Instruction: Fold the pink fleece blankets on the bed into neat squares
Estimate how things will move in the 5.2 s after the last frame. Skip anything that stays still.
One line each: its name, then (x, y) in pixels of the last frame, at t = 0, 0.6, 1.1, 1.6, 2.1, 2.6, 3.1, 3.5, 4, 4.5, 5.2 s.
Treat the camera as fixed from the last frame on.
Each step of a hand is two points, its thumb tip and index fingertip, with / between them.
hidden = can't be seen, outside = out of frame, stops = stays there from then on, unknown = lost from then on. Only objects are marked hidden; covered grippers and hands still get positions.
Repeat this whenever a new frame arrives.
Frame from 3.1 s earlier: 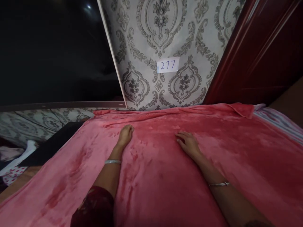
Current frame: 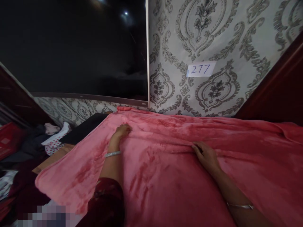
pink fleece blanket: (163, 177) (164, 177) (161, 174) (166, 173) (166, 171) (167, 171) (168, 172) (168, 169) (169, 171) (170, 174) (169, 174)
left hand: (128, 130)/(130, 131) (129, 130)/(131, 131) (128, 123)/(130, 124) (126, 123)/(128, 125) (126, 121)/(127, 122) (126, 121)/(127, 123) (127, 121)/(129, 124) (129, 119)/(128, 125) (136, 130)/(129, 130) (133, 124)/(129, 125) (126, 130)/(124, 132)
right hand: (193, 145)/(190, 146) (192, 145)/(190, 146) (192, 145)/(188, 144) (193, 143)/(188, 143) (198, 141)/(196, 141) (193, 143)/(195, 142) (200, 140)/(198, 143) (202, 139)/(199, 142) (202, 141)/(198, 142) (197, 144)/(198, 148) (199, 145)/(198, 148)

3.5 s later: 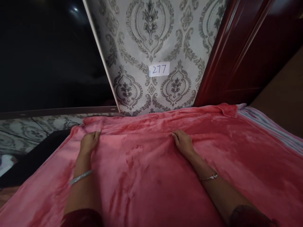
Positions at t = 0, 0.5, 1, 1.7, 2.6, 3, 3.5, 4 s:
pink fleece blanket: (149, 172) (149, 173) (151, 176) (150, 177) (163, 201) (153, 198) (153, 197) (158, 195)
left hand: (99, 132)/(99, 138) (108, 142)/(101, 144) (103, 136)/(99, 139) (96, 146)/(93, 148) (91, 217)/(88, 217) (96, 225)/(92, 225) (72, 188)/(80, 186) (61, 170)/(59, 177)
right hand: (172, 133)/(171, 137) (173, 134)/(170, 137) (170, 139)/(171, 142) (171, 139)/(171, 142) (230, 208)/(223, 201) (221, 203)/(216, 195) (218, 202)/(214, 193) (218, 201)/(214, 194)

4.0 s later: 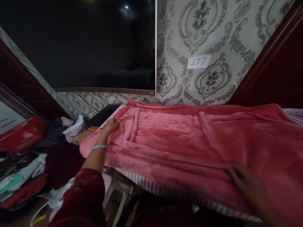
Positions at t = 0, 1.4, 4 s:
pink fleece blanket: (178, 150) (176, 149) (197, 123)
left hand: (119, 121)/(118, 125) (130, 146)/(133, 137) (123, 53)/(112, 55)
right hand: (228, 167)/(226, 166) (227, 166)/(225, 165) outside

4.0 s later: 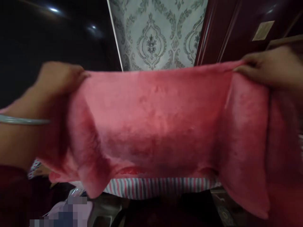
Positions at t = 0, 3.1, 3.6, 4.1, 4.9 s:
pink fleece blanket: (159, 123) (158, 137) (155, 138) (151, 138) (147, 143)
left hand: (89, 75)/(79, 77) (63, 86)/(57, 88) unknown

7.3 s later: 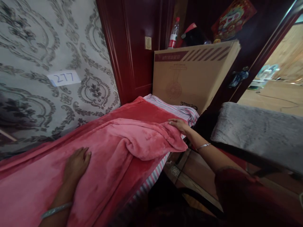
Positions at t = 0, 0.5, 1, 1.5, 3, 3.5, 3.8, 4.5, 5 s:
pink fleece blanket: (90, 173) (91, 164) (87, 171) (42, 210) (42, 223) (42, 224) (43, 224) outside (46, 223)
left hand: (89, 153)/(87, 149) (88, 153)/(88, 149) (87, 153)/(88, 151) (112, 172)/(114, 163) (114, 185)/(116, 176) (109, 184)/(104, 178) (122, 176)/(121, 165) (79, 169)/(76, 170) (126, 213)/(130, 214)
right hand: (168, 124)/(166, 123) (172, 87)/(169, 83) (146, 90)/(142, 80) (100, 159)/(97, 155) (113, 184)/(103, 177) (140, 149)/(140, 150) (145, 146)/(144, 148) (125, 160)/(120, 152) (136, 189)/(131, 177)

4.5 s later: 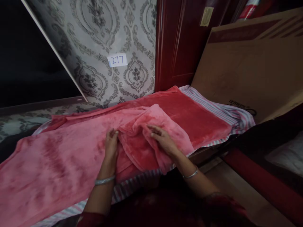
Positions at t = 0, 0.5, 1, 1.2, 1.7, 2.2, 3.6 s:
left hand: (118, 130)/(115, 130) (143, 174)/(145, 177) (142, 153)/(142, 157) (142, 150)/(141, 153) (146, 149)/(146, 148) (146, 148)/(144, 149) (125, 137)/(129, 131)
right hand: (150, 136)/(148, 129) (154, 163)/(152, 152) (156, 134)/(153, 127) (147, 137)/(144, 129) (152, 147)/(145, 140) (158, 154)/(149, 146) (168, 165)/(161, 158)

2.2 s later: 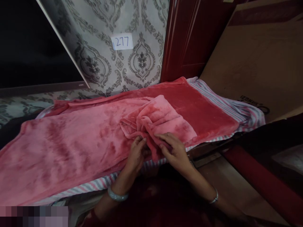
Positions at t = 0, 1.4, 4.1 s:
pink fleece blanket: (100, 142) (96, 146) (115, 129)
left hand: (149, 139)/(147, 140) (127, 126)/(132, 121) (145, 139)/(146, 131)
right hand: (161, 145)/(153, 137) (172, 157)/(165, 149) unknown

